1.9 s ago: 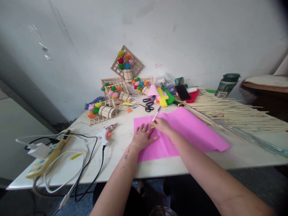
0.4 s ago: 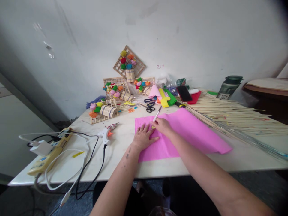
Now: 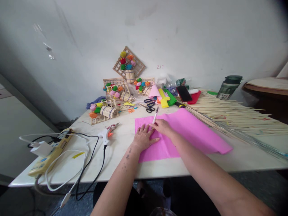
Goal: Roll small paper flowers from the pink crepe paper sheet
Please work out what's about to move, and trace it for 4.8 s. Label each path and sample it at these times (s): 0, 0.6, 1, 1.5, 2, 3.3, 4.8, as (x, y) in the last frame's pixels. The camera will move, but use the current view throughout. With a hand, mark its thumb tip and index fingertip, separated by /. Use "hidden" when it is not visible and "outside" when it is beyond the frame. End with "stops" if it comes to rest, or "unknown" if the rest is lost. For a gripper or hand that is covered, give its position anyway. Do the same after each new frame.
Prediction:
white pen: (155, 116) (158, 115) (159, 115) (159, 114) hidden (158, 114) (161, 113)

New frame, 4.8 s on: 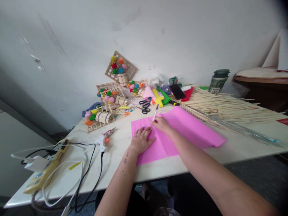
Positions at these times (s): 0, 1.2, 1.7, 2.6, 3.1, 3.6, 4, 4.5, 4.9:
white pen: (155, 113) (154, 115) (154, 117) (153, 118) (152, 118) (155, 117) (153, 119) (152, 119) (157, 117)
right hand: (150, 121)/(152, 123) (150, 124)/(152, 125) (150, 126)/(150, 127) (148, 128)/(150, 127) (149, 127)/(150, 127) (149, 126)/(149, 126) (148, 127)/(149, 127) (147, 128)/(149, 127) (150, 123)/(149, 123)

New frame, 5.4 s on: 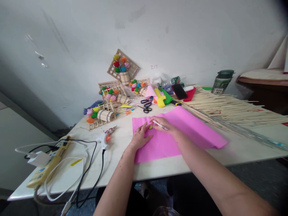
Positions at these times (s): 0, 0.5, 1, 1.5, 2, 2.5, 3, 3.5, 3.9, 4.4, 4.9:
white pen: (160, 125) (158, 128) (164, 122) (164, 124) (163, 123) (164, 122) (166, 120) (164, 123) stops
left hand: (151, 136)/(148, 121) (152, 136)/(147, 122) (153, 136)/(153, 128) stops
right hand: (154, 126)/(150, 122) (152, 126)/(148, 125) (156, 122)/(155, 121) (156, 126)/(154, 125) (156, 126)/(154, 124) (158, 125)/(155, 122) (160, 121)/(157, 118) (157, 126)/(154, 123) stops

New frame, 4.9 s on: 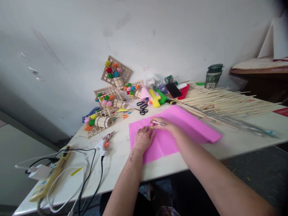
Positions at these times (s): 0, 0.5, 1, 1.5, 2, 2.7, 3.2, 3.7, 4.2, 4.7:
white pen: (159, 123) (159, 123) (159, 123) (159, 120) (153, 114) (151, 116) stops
left hand: (155, 133)/(153, 129) (156, 133)/(153, 129) (156, 133)/(153, 129) (158, 134)/(154, 128) (160, 137)/(153, 128) stops
right hand: (153, 127)/(150, 124) (153, 128)/(150, 125) (153, 128)/(150, 125) (155, 123)/(150, 121) (148, 122)/(150, 125) (149, 125)/(150, 125) stops

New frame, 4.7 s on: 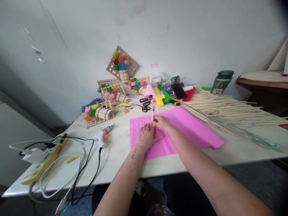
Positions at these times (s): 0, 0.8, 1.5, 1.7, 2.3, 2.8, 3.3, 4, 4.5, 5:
left hand: (162, 137)/(154, 126) (162, 137)/(154, 125) (162, 137)/(154, 126) (162, 137)/(155, 126) (162, 137)/(155, 126) (162, 138)/(154, 125) (161, 135)/(155, 126) (157, 132)/(154, 127) (157, 132)/(155, 126) (154, 131)/(154, 127)

